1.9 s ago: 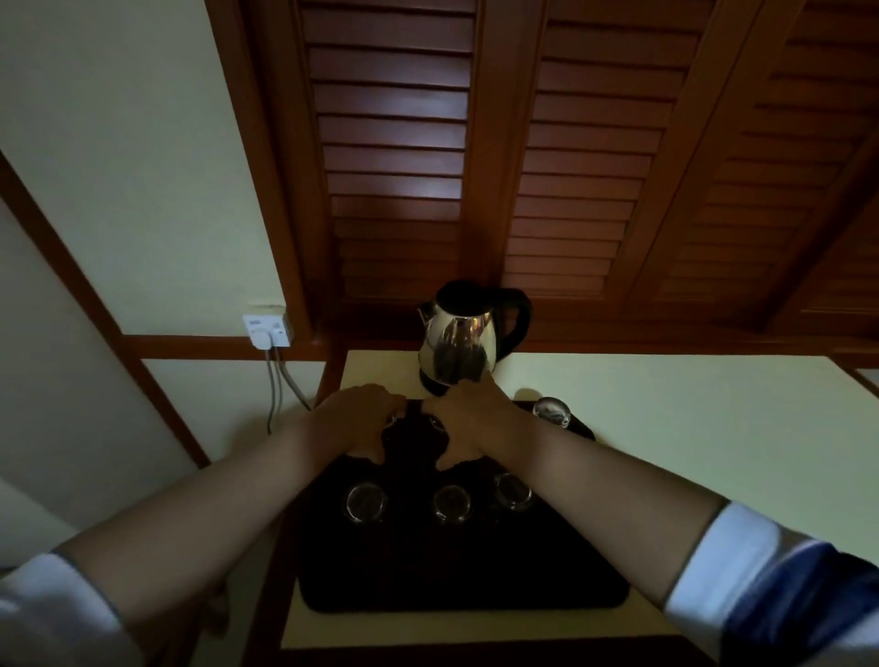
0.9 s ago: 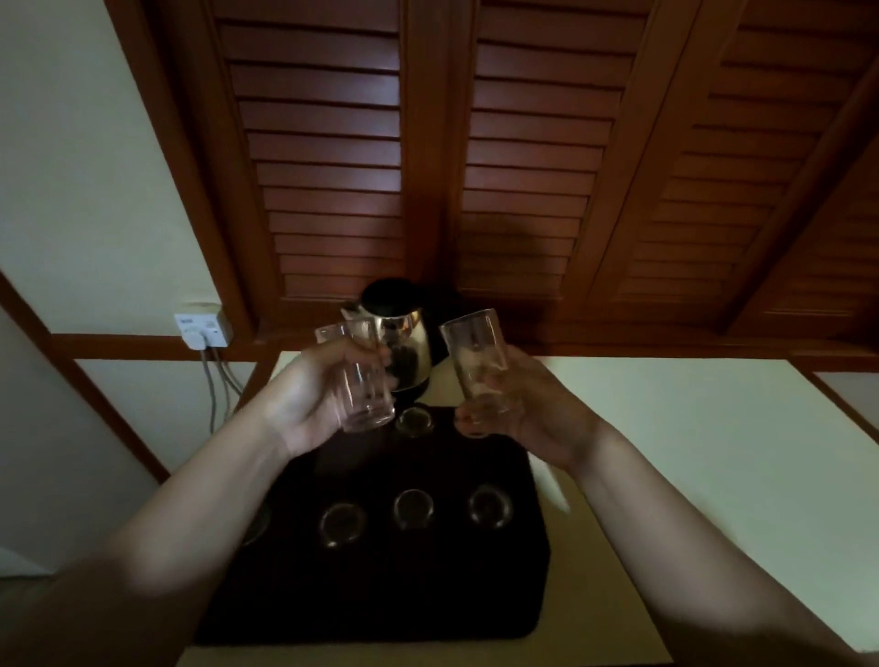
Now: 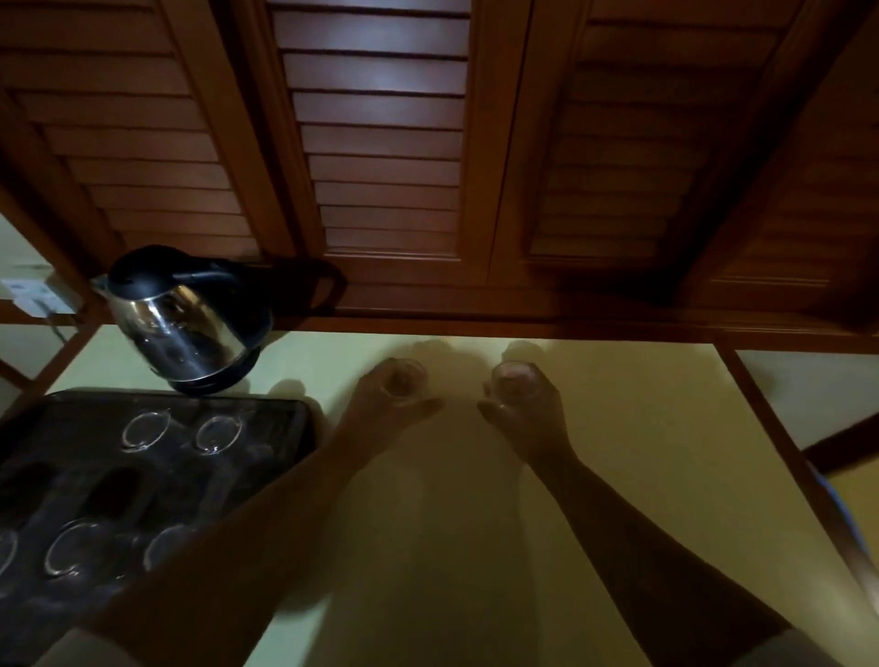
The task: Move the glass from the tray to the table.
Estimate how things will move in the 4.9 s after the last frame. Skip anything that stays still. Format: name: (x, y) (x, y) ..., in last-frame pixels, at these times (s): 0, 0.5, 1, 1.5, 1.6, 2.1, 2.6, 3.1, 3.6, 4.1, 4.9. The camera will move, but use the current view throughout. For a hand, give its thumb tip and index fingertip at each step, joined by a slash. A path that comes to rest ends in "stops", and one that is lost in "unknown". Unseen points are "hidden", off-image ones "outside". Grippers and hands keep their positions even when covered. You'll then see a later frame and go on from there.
wide clear drinking glass: (155, 436) (155, 436) (155, 436) (155, 436) (167, 429) (154, 428) (73, 402) (75, 394) (352, 485) (393, 550) (342, 593)
clear drinking glass: (221, 439) (221, 439) (221, 439) (221, 439) (218, 431) (231, 429) (208, 435) (234, 420) (471, 503) (525, 556) (512, 566)
left hand: (435, 402)/(417, 387) (431, 405)/(422, 386) (404, 411)/(348, 312) (143, 468)/(189, 375) (134, 500)/(198, 402) (121, 469)/(131, 428) (77, 426)/(93, 384) (95, 415)/(105, 362) (390, 525)/(368, 492) (432, 580)/(412, 535) (180, 665)/(239, 527)
right hand: (478, 402)/(490, 395) (480, 402)/(494, 385) (493, 375)/(534, 310) (180, 446)/(200, 362) (177, 463)/(196, 389) (202, 449)/(237, 425) (158, 464)/(175, 428) (192, 452)/(192, 404) (420, 514)/(443, 495) (481, 576)/(501, 551) (310, 582)/(306, 487)

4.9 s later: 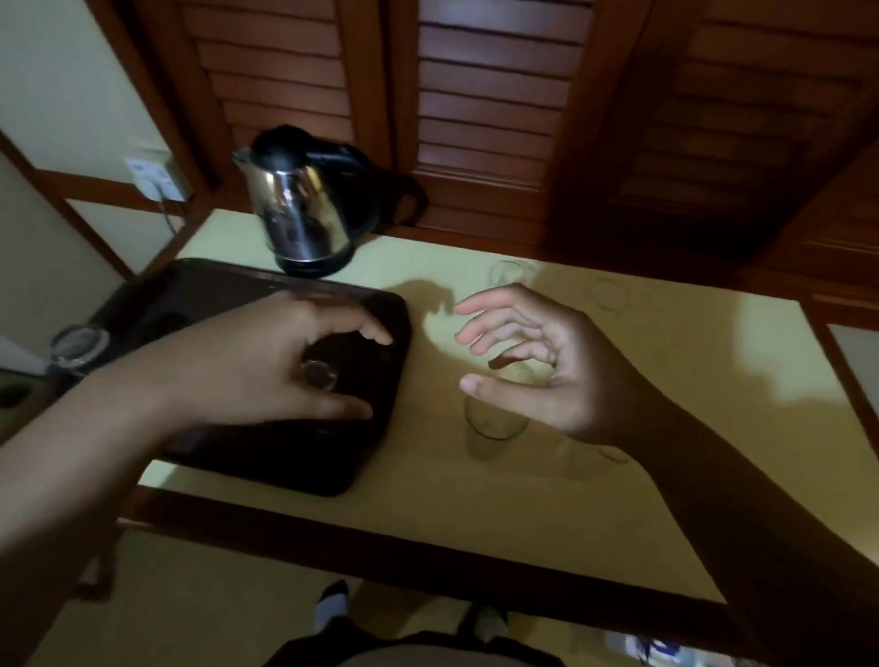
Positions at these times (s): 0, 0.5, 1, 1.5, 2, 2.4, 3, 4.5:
clear drinking glass: (82, 351) (82, 351) (126, 363) (77, 291) (101, 223) (407, 213) (750, 318) (708, 328)
clear drinking glass: (171, 367) (171, 367) (156, 359) (214, 285) (280, 314) (574, 277) (852, 342) (789, 344)
left hand: (370, 418)/(402, 339) (50, 358)/(82, 298) (89, 388)/(124, 343) (76, 325)/(103, 282) (133, 198)/(164, 210) (465, 204)/(447, 184) (811, 317)/(770, 306) (827, 338)/(751, 243)
right hand: (466, 383)/(463, 313) (95, 390)/(113, 302) (144, 407)/(163, 364) (185, 300)/(219, 265) (238, 306)/(240, 279) (534, 263)/(544, 230) (826, 322)/(831, 328) (868, 346)/outside

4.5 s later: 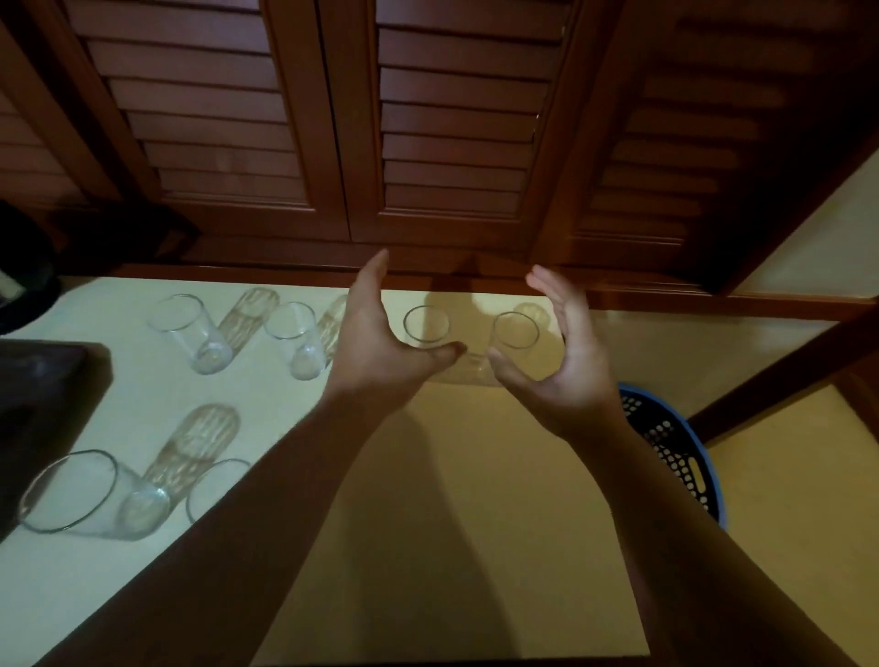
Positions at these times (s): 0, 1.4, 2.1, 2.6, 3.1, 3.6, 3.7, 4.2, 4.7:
clear drinking glass: hidden outside outside outside outside (373, 511) (395, 496) (422, 509) (429, 520)
clear drinking glass: hidden outside outside outside (155, 468) (529, 494) (537, 489) (541, 503) (536, 501)
left hand: (463, 345)/(389, 252) outside outside outside outside (440, 525)/(417, 460) (450, 509)/(424, 469) (451, 536)/(439, 502) (469, 563)/(442, 475)
right hand: (488, 351)/(535, 274) outside outside outside (64, 457)/(154, 411) (476, 481)/(508, 451) (491, 478)/(519, 453) (495, 500)/(513, 491) (484, 525)/(520, 454)

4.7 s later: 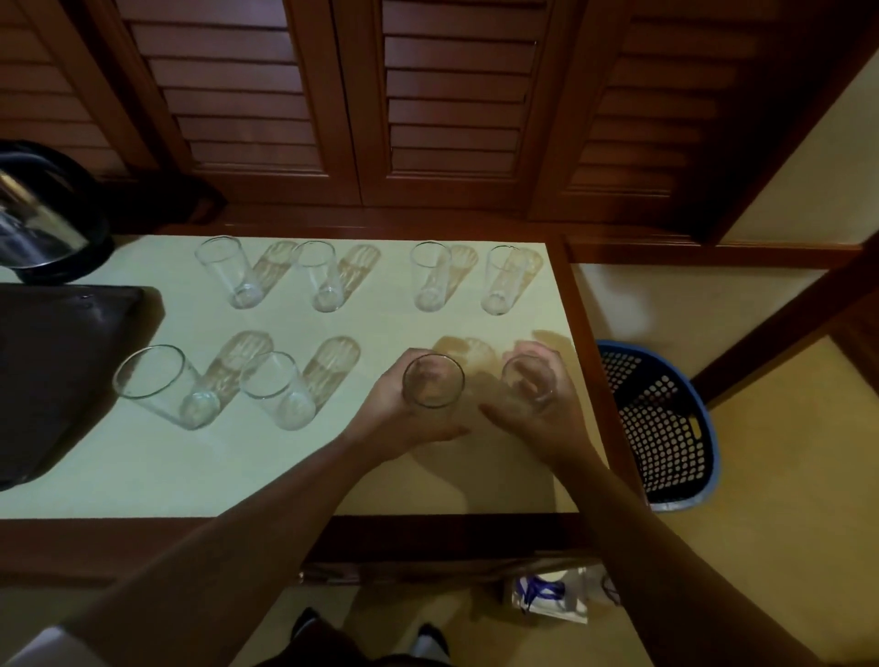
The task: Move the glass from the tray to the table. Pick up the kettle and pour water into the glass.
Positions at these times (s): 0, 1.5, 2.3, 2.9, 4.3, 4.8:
clear drinking glass: (525, 388) hidden hidden hidden (476, 379) (476, 379)
steel electric kettle with black handle: (33, 213) (33, 213) (39, 213) outside (100, 443) (139, 422)
left hand: (468, 430)/(445, 370) outside (13, 227)/outside outside (30, 474)/(96, 373) (87, 452)/(121, 367)
right hand: (481, 405)/(512, 355) outside/(2, 130) (37, 156)/(35, 174) outside outside/(27, 471) (65, 325)/(106, 420)

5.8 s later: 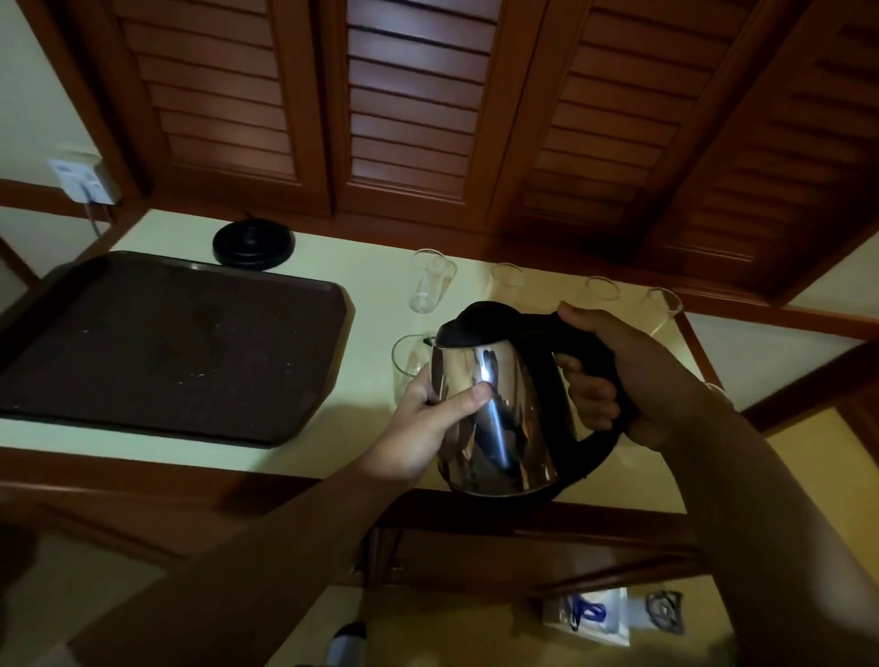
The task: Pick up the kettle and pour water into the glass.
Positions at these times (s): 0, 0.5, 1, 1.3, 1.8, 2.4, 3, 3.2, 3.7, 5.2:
steel electric kettle with black handle: (494, 402) (493, 405) (498, 407) (502, 409) (509, 409) (504, 412) (512, 405) (547, 406) (601, 421) (612, 448)
left hand: (490, 388)/(479, 370) (481, 389)/(483, 379) (492, 386)/(489, 377) (505, 388)/(499, 374) (501, 380)/(505, 372) (497, 399)/(481, 403) (515, 407)/(489, 362) (550, 405)/(517, 357) (595, 408)/(580, 384) (600, 408)/(580, 436)
right hand: (557, 309)/(577, 371) (545, 306)/(570, 369) (551, 307)/(574, 373) (553, 305)/(577, 373) (556, 307)/(583, 370) (550, 308)/(576, 371) (605, 338)/(617, 406) (653, 343)/(659, 412) (700, 347)/(710, 413) (675, 342)/(705, 411)

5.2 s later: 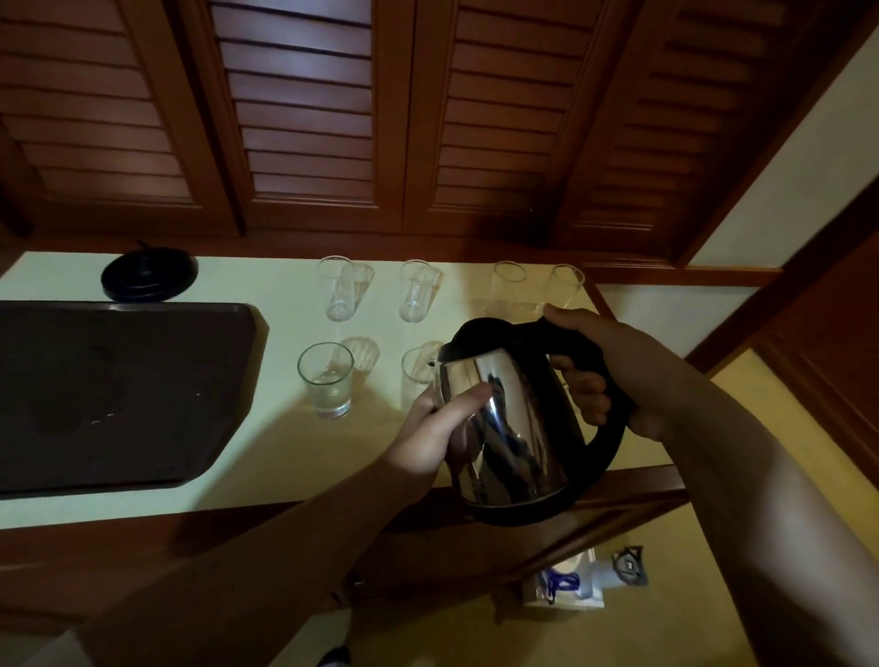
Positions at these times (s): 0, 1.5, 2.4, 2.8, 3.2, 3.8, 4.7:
steel electric kettle with black handle: (505, 419) (514, 425) (650, 439) (652, 431) (652, 428) (674, 430) (680, 431)
left hand: (491, 384)/(489, 414) (508, 417)/(493, 402) (652, 427)/(611, 393) (636, 411)/(627, 390) (644, 396)/(611, 395) (669, 388)/(635, 415) (668, 394)/(664, 414)
right hand: (541, 311)/(570, 370) (586, 347)/(604, 410) (745, 370)/(761, 436) (736, 361)/(734, 420) (718, 346)/(743, 404) (728, 332)/(742, 388) (724, 326)/(744, 381)

